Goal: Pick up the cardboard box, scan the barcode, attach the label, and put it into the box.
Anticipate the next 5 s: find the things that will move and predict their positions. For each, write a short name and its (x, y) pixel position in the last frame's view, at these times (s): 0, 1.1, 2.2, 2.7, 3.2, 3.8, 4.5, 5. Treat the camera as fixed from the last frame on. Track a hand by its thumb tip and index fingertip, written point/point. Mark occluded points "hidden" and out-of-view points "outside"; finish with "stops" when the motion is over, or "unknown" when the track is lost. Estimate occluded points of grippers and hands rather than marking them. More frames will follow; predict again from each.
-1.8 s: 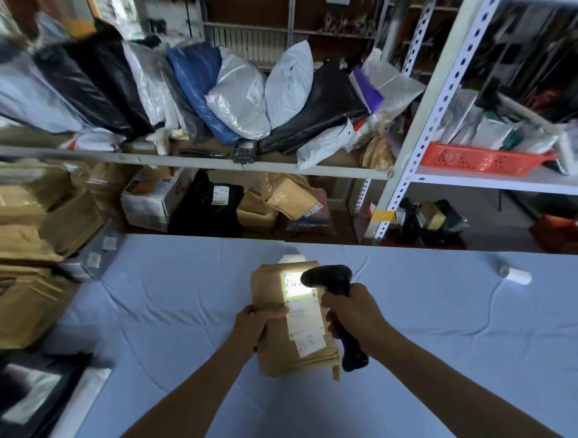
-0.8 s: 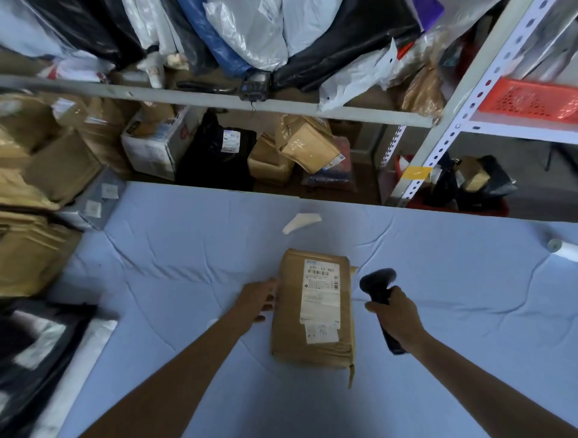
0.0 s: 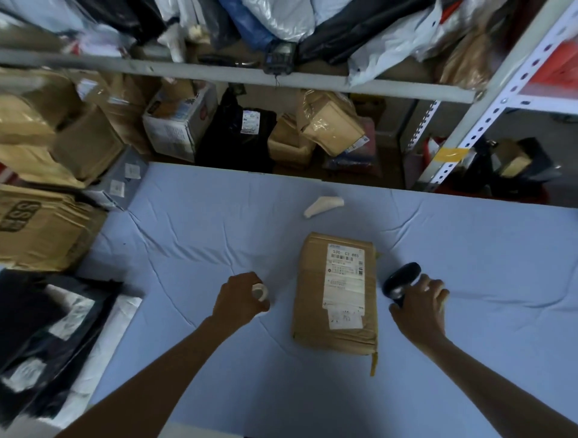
black barcode scanner: (406, 289) (420, 326) stops
white label roll: (259, 293) (322, 246) (323, 277) (324, 287) (322, 293) (318, 297) (258, 276) (255, 288)
white return label sticker: hidden (341, 267) (350, 298) (352, 313) (356, 318) (363, 312) (370, 276) (366, 290)
left hand: (269, 304)/(261, 287) (335, 248)/(331, 235) (343, 285)/(339, 262) (356, 298)/(337, 280) (352, 311)/(340, 283) (346, 318)/(345, 281) (263, 285)/(259, 264) (257, 304)/(257, 273)
right hand: (397, 309)/(419, 287) (350, 247)/(347, 235) (356, 274)/(358, 271) (350, 298)/(358, 285) (355, 293)/(358, 286) (370, 278)/(375, 288) (381, 253)/(385, 274) (374, 268)/(379, 286)

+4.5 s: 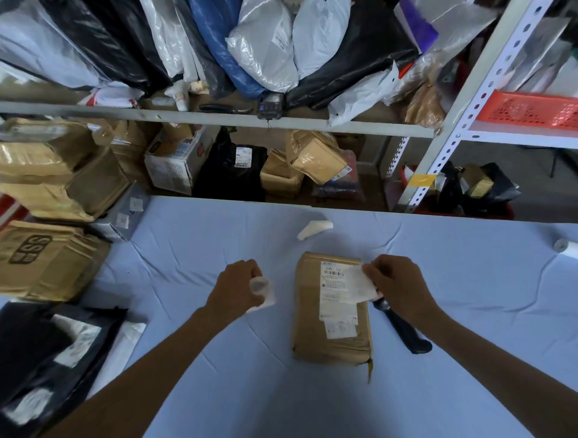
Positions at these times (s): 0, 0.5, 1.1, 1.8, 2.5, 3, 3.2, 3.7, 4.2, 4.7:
flat brown cardboard box: (332, 307) (332, 307) (332, 307) (332, 307) (334, 308) (365, 258) (428, 272) outside outside outside
white label roll: (260, 291) (256, 305) (256, 307) (256, 307) (256, 307) (256, 307) (256, 307) hidden hidden hidden
white return label sticker: (359, 284) (355, 298) (345, 279) (341, 320) (339, 326) (374, 281) (437, 298) outside outside outside
left hand: (264, 301)/(260, 281) (258, 321)/(257, 292) (334, 277)/(338, 278) (331, 313)/(324, 318) (335, 321)/(296, 305) (370, 274)/(331, 250) (436, 286)/(394, 255) outside outside outside
right hand: (366, 264)/(371, 282) (361, 279)/(367, 294) (342, 286)/(348, 279) (356, 326)/(368, 312) (348, 330)/(365, 316) (384, 282)/(392, 270) (449, 299)/(457, 292) outside outside outside

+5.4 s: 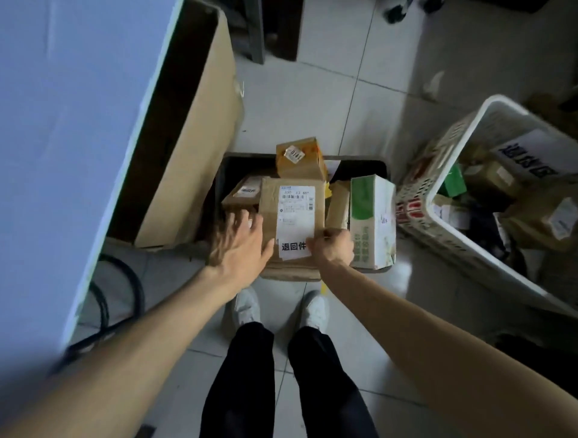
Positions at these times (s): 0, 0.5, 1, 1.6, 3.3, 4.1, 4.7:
flat brown cardboard box: (293, 226) (297, 221) (289, 251) hidden hidden hidden hidden
white return label sticker: (294, 247) (294, 241) (288, 277) hidden hidden hidden hidden
left hand: (273, 232)/(257, 211) (270, 234)/(254, 221) (227, 84)/(187, 63) unknown
right hand: (311, 238)/(317, 234) (306, 228)/(319, 227) (318, 127)/(345, 131) unknown

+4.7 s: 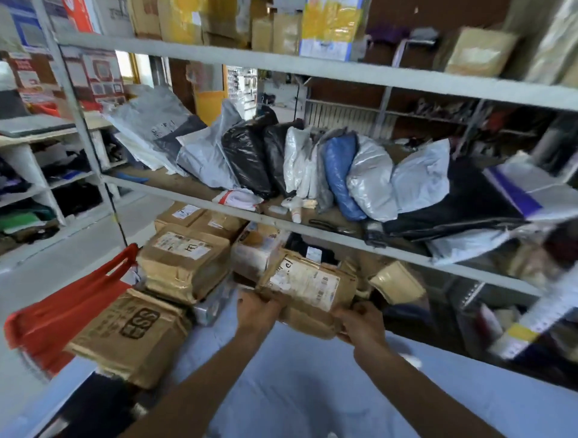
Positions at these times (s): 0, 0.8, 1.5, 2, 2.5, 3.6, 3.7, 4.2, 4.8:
crumpled taped cardboard box: (305, 291) outside outside outside outside outside stops
left hand: (291, 293)/(266, 297) outside/(417, 391) outside outside outside outside outside outside outside
right hand: (330, 311)/(339, 308) (473, 413)/(462, 381) outside outside outside outside outside outside outside

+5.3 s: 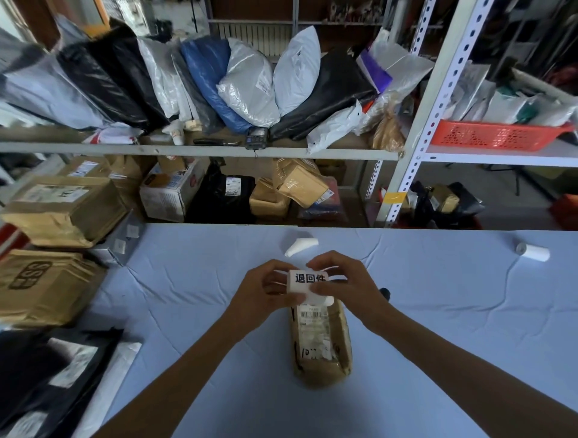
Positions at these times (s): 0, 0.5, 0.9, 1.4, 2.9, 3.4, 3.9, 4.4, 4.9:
white label roll: (294, 289) (290, 294) (287, 296) (255, 319) (250, 326) stops
crumpled taped cardboard box: (320, 339) (320, 339) (320, 339) (320, 339) (320, 339) (317, 336) (325, 308) (405, 274) outside
white return label sticker: (309, 281) (311, 298) (313, 285) (329, 294) (319, 323) (315, 339) (325, 320) (404, 288) outside
left hand: (303, 299)/(297, 274) (306, 291)/(296, 289) (303, 295)/(296, 290) (259, 323)/(248, 308) (312, 319)/(310, 321) (313, 339)/(296, 324) (318, 316)/(299, 305) (401, 278)/(377, 255) outside
right hand: (307, 288)/(311, 271) (316, 279)/(310, 275) (320, 263)/(319, 270) (338, 286)/(340, 296) (328, 330)/(340, 315) (328, 337)/(330, 312) (329, 318)/(350, 306) (404, 285)/(438, 283) outside

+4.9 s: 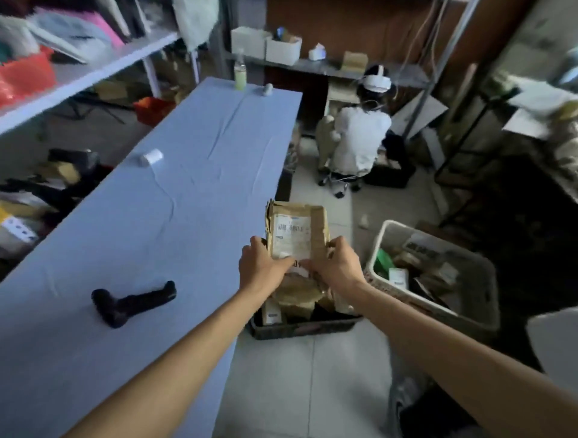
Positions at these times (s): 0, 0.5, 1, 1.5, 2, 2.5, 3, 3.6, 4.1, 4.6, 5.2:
crumpled taped cardboard box: (297, 246) (367, 244) (337, 196) (329, 229) (326, 252) (327, 245) (327, 245) hidden hidden hidden hidden
white return label sticker: (297, 266) (378, 250) (340, 193) (331, 230) (325, 255) (329, 249) (329, 249) hidden hidden hidden hidden
left hand: (294, 257)/(267, 246) (353, 251)/(330, 241) (329, 212)/(311, 208) (322, 247)/(309, 242) (312, 267)/(304, 259) (311, 262)/(301, 253) (299, 192)/(286, 187) (123, 219)/(85, 223) unknown
right hand: (299, 261)/(324, 251) (359, 255)/(382, 248) (333, 211)/(351, 209) (331, 246)/(340, 241) (329, 264)/(337, 263) (328, 257)/(335, 252) (306, 196)/(309, 188) (160, 207)/(144, 191) unknown

